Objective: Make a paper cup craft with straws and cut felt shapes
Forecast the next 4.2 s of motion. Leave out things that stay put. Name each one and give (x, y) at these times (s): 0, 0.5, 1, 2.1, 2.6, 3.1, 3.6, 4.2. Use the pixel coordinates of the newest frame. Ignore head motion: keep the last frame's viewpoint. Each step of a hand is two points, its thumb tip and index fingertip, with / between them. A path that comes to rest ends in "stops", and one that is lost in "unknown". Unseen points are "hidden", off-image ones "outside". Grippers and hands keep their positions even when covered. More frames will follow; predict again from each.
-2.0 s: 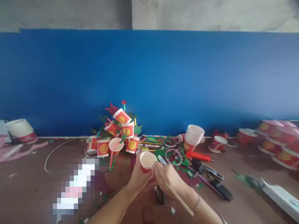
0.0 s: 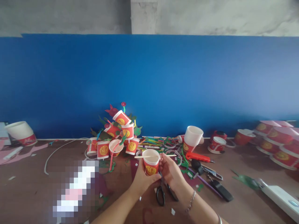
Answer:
red paper cup: (151, 162) (143, 162) (150, 162) (151, 165) (152, 166) (152, 169) stops
wooden stick: (149, 157) (171, 152) (170, 147) (179, 166) (179, 168) (179, 172) (172, 168) (164, 165)
left hand: (161, 175)/(153, 157) (154, 165)/(148, 157) (158, 172)/(150, 152) (159, 176)/(154, 160) (160, 177)/(157, 163) (162, 179)/(158, 164) (156, 177)/(157, 162) (155, 170)/(156, 162)
right hand: (160, 153)/(161, 158) (176, 146)/(177, 151) (171, 147)/(167, 150) (164, 161)/(160, 165) (164, 163)/(160, 169) (164, 166)/(161, 171) (166, 166)/(162, 168) (163, 166)/(159, 171)

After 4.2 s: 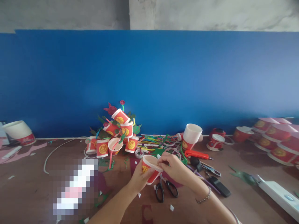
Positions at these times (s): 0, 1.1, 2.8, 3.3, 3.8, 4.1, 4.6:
red paper cup: (151, 169) (153, 166) hidden (145, 157) (148, 161) stops
wooden stick: (164, 163) (142, 164) (144, 193) (161, 178) (158, 161) (158, 161) (156, 168)
left hand: (155, 168)/(155, 160) (160, 177)/(156, 159) unknown
right hand: (163, 164)/(159, 169) (163, 154)/(161, 157) (138, 198)/(142, 208) (158, 173)/(156, 176) (154, 170)/(150, 171) (156, 170)/(151, 171) (158, 171)/(157, 177)

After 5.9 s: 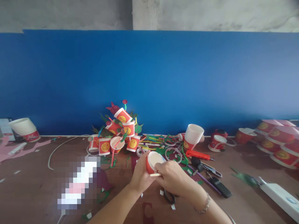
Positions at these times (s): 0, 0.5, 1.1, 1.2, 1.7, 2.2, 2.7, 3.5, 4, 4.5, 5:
red paper cup: (148, 158) (145, 155) (148, 156) (148, 156) (151, 159) (149, 158) (149, 157) (151, 160) (149, 158) (156, 167) (156, 162)
wooden stick: (156, 175) (163, 172) (163, 165) (164, 164) (166, 163) (169, 158) (182, 185) (177, 182) (168, 174) (161, 171) (154, 158)
right hand: (160, 174)/(162, 178) (153, 164)/(157, 170) (152, 163)/(157, 160) (153, 163)/(157, 156) (155, 168)/(155, 169) (159, 162)/(158, 156) (162, 162)/(161, 177) (159, 163)/(163, 179) (157, 165)/(160, 171) (162, 150)/(159, 159) (160, 150)/(161, 154)

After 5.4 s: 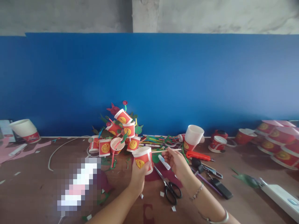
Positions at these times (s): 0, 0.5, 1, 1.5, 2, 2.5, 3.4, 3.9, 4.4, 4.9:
red paper cup: (143, 160) (143, 156) (151, 162) (154, 166) (154, 166) (152, 165) stops
wooden stick: (164, 151) (179, 147) (173, 167) (172, 164) (173, 165) (172, 172) (173, 167) stops
left hand: (151, 160)/(145, 154) (145, 155)/(146, 155) (148, 158)/(155, 163) (150, 161)/(157, 169) (150, 161)/(157, 169) (149, 160)/(157, 167) (149, 160)/(155, 168) stops
right hand: (165, 146)/(167, 151) (188, 139)/(188, 145) (157, 160)/(156, 156) (160, 164)/(162, 169) (165, 166)/(162, 168) (157, 164)/(160, 168) (157, 161)/(157, 163) (159, 164)/(160, 166) (157, 164)/(159, 165) (157, 163)/(159, 167)

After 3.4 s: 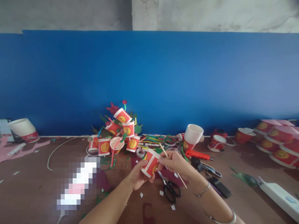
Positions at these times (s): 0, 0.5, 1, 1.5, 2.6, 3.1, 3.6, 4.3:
wooden stick: (173, 166) (173, 166) (173, 166) (173, 166) (171, 160) (168, 148) (176, 163) (193, 154)
left hand: (148, 159)/(155, 167) (148, 160)/(155, 166) (149, 160)/(155, 167) (149, 160)/(154, 167) (161, 172)/(156, 156) (156, 166)/(147, 149) stops
right hand: (157, 160)/(157, 162) (159, 163)/(160, 165) (157, 163)/(159, 164) (156, 163)/(159, 166) (158, 161)/(160, 164) (166, 146)/(163, 151) (164, 157)/(159, 157) (172, 145)/(164, 153)

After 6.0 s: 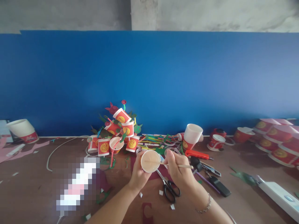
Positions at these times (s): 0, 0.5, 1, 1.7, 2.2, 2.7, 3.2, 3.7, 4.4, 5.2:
red paper cup: (150, 161) (153, 164) (152, 164) (146, 152) (142, 150) (142, 150) (146, 151) (148, 153) (153, 151) (153, 154)
wooden stick: (171, 164) (164, 167) (156, 165) (151, 175) (160, 191) (158, 145) (145, 150) (149, 148) (156, 144) (156, 146)
left hand: (155, 165)/(149, 153) (159, 171)/(153, 155) (159, 170)/(154, 157) (146, 155)/(152, 156) (139, 149)/(145, 152) (140, 149)/(147, 155) (144, 151)/(154, 157) (143, 151)/(153, 159) (150, 160)/(146, 156) (148, 157)/(146, 157)
right hand: (167, 152)/(167, 167) (156, 157)/(161, 169) (164, 158)/(160, 160) (147, 171)/(146, 175) (167, 220)/(172, 216) (155, 162)/(153, 165) (151, 161)/(153, 159) (149, 163)/(157, 146) (153, 158)/(157, 149) (153, 160)/(156, 150)

